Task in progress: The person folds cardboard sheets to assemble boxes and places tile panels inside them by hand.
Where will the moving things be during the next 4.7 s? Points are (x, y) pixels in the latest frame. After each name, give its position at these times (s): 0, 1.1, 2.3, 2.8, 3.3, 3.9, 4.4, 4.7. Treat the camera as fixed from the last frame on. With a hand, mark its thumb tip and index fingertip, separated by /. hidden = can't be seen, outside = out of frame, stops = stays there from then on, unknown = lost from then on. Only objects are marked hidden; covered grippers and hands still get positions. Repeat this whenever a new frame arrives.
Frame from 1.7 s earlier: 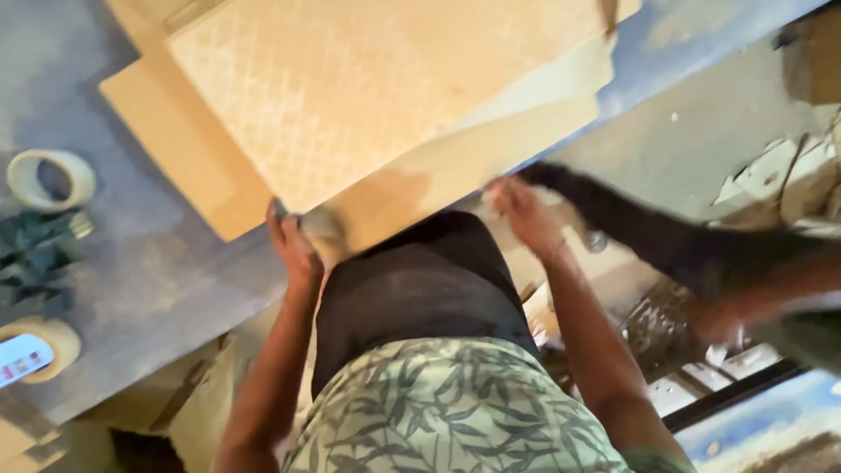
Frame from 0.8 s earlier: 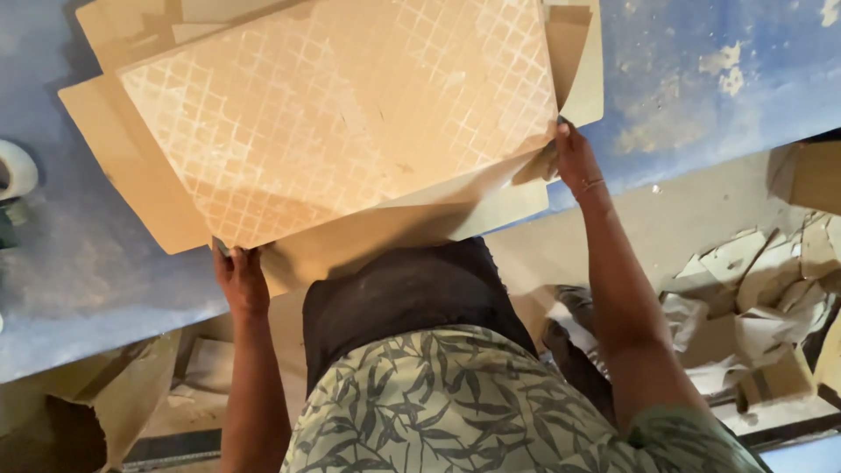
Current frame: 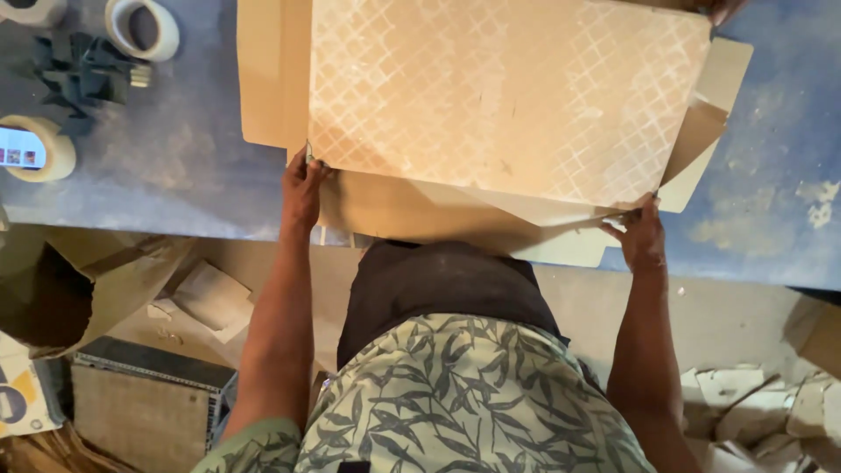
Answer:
die-cut cardboard sheet: (480, 131) (454, 134) (494, 152) (489, 157) (441, 171) (436, 145) (430, 87) (437, 85)
stack of lattice-backed tiles: (493, 95) (493, 95) (493, 95) (493, 132) (444, 139) (430, 121) (426, 81) (433, 64)
dark green corner protector: (644, 206) (645, 188) hidden hidden hidden hidden hidden hidden
left hand: (317, 157)/(318, 141) (305, 156)/(233, 144) (346, 170)/(341, 127) (317, 168)/(336, 129) (253, 182)/(244, 142) (270, 217)/(283, 204) (305, 143)/(306, 133) (324, 108)/(287, 113)
right hand: (656, 196)/(628, 196) (647, 190)/(663, 192) (639, 182)/(657, 145) (618, 179)/(653, 139) (574, 198)/(603, 165) (550, 196)/(583, 170) (540, 179)/(595, 128) (550, 160)/(566, 138)

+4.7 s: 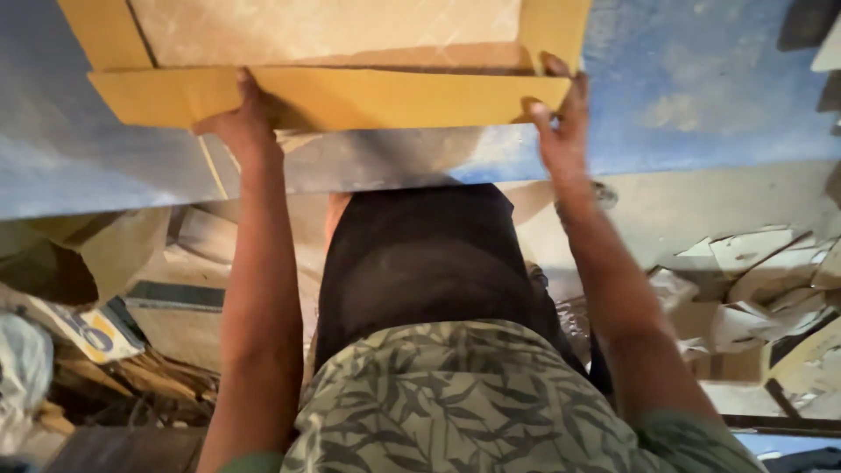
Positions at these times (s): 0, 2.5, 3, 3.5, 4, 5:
die-cut cardboard sheet: hidden hidden hidden outside (298, 72) (413, 45)
right hand: (529, 107)/(548, 72) (219, 160)/(233, 128) (310, 177)/(325, 144) (301, 165)/(307, 126) (470, 146)/(490, 121) (471, 116)/(428, 170)

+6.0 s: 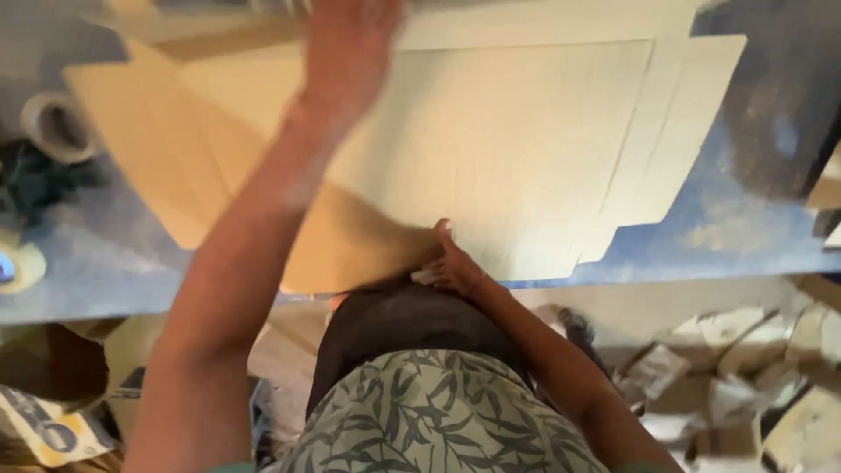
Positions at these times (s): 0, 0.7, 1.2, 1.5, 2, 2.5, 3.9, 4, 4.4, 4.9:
die-cut cardboard sheet: (420, 145) (444, 81) (461, 77) (430, 151) stops
dark green corner protector: hidden hidden hidden hidden hidden hidden (401, 246) (395, 240) (391, 257) (414, 282)
dark green corner protector: hidden hidden hidden hidden hidden hidden (423, 272) (425, 277) (431, 280) (426, 297)
right hand: (448, 222)/(425, 263) (454, 200)/(450, 217) (398, 241)/(406, 229) (375, 267)/(380, 246) (371, 258)/(382, 236) (381, 256)/(393, 234) (412, 280)/(419, 257) (413, 283)/(419, 264) (430, 278)/(435, 255) (423, 287)/(410, 273)

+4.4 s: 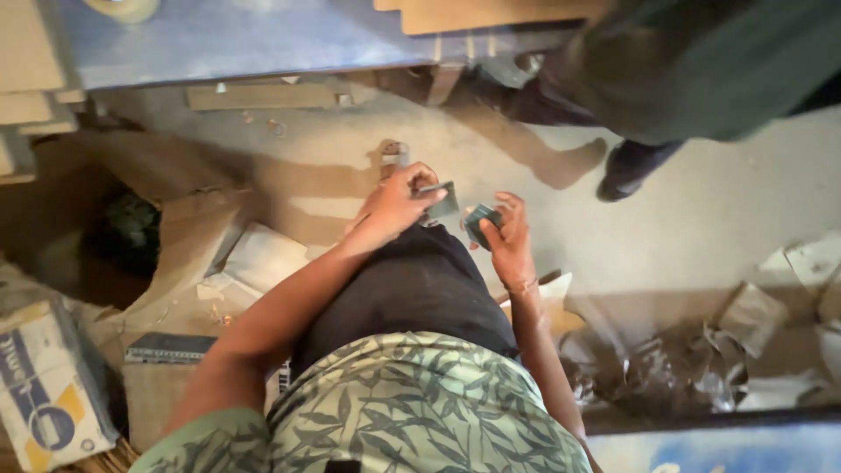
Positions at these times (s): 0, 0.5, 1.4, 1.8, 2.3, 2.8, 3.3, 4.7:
die-cut cardboard sheet: (486, 14) (486, 14) (486, 14) (486, 14) (486, 14) (486, 14) (486, 14) (453, 70)
dark green corner protector: (439, 200) (464, 225) (351, 128) (320, 152) (310, 180) (313, 180) (323, 154) (328, 148)
dark green corner protector: (482, 225) (474, 244) (491, 240) (691, 142) (675, 146) (678, 139) (689, 131) (685, 92)
left hand: (442, 195)/(435, 185) (443, 221)/(459, 209) (344, 117)/(336, 108) (313, 141)/(321, 152) (294, 163)/(306, 175) (295, 162)/(308, 174) (320, 150)/(316, 151) (317, 143)/(307, 150)
right hand: (482, 222)/(488, 198) (472, 233)/(459, 218) (482, 229)/(475, 218) (677, 141)/(687, 140) (661, 152)/(666, 137) (670, 142)/(678, 133) (686, 140)/(696, 131) (685, 98)/(691, 101)

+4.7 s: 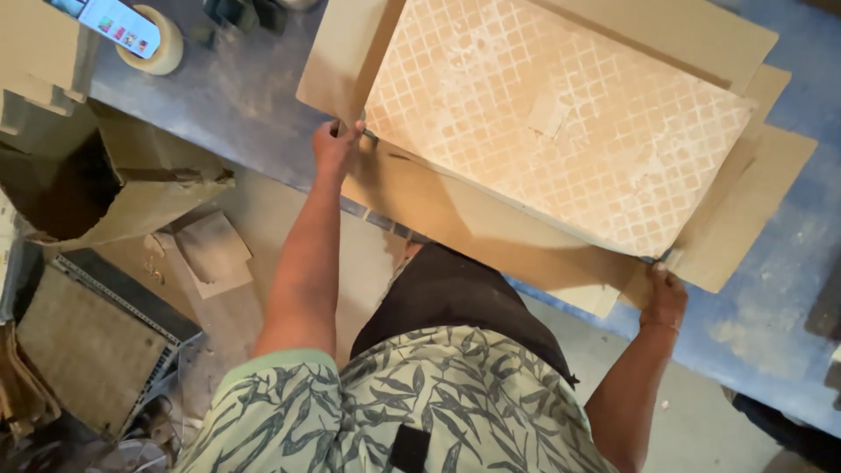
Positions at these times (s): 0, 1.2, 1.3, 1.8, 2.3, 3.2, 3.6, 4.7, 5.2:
die-cut cardboard sheet: (545, 142) (553, 145) (555, 148) (549, 147) (552, 141) (551, 125) (550, 118) (551, 116) (584, 119)
stack of lattice-backed tiles: (549, 121) (549, 121) (549, 121) (549, 121) (549, 121) (549, 121) (549, 121) (549, 121) (575, 113)
dark green corner protector: (658, 259) (645, 281) (642, 287) (635, 285) (647, 277) (655, 261) (650, 259) hidden hidden
left hand: (363, 124)/(347, 124) (363, 127)/(342, 121) (362, 128)/(344, 122) (363, 127)/(342, 119) (361, 125)/(338, 122) (357, 117)/(333, 117) (359, 114)/(339, 108) (347, 100)/(340, 95) (375, 129)/(391, 109)
right hand: (658, 263)/(658, 267) (648, 285)/(649, 289) (646, 288)/(649, 292) (639, 290)/(638, 293) (648, 282)/(645, 289) (656, 265)/(653, 268) (655, 264)/(652, 267) (631, 267)/(642, 264) (617, 270)/(649, 237)

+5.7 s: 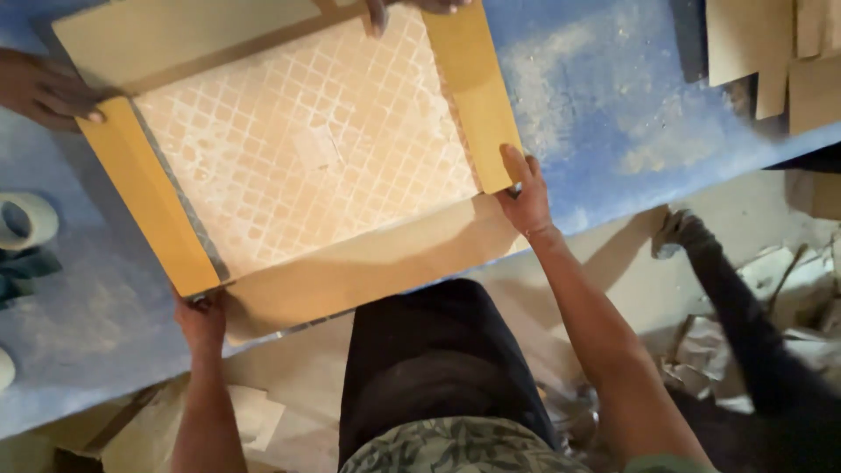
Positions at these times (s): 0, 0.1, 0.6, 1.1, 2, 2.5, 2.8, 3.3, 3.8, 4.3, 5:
die-cut cardboard sheet: (309, 158) (306, 154) (313, 129) (335, 161) outside hidden hidden hidden hidden hidden hidden
stack of lattice-backed tiles: (313, 147) (306, 141) (313, 125) (334, 152) outside hidden hidden hidden hidden hidden hidden
die-cut cardboard sheet: outside outside outside outside outside outside outside outside (316, 145) (354, 137) (337, 128)
left hand: (216, 284)/(173, 269) (207, 285)/(186, 272) (131, 275)/(166, 262) (257, 244)/(207, 274) (168, 198)/(148, 183) outside outside outside (281, 328)/(291, 293) (368, 245)/(373, 177) (268, 246)/(270, 222)
right hand: (496, 184)/(507, 145) (498, 182)/(507, 140) (562, 167)/(518, 151) (510, 172)/(514, 174) (412, 206)/(438, 180) (228, 264)/(216, 229) (219, 231)/(212, 196) (168, 241)/(154, 206) (353, 245)/(351, 234) (441, 237)/(443, 238) (376, 127)/(358, 177)

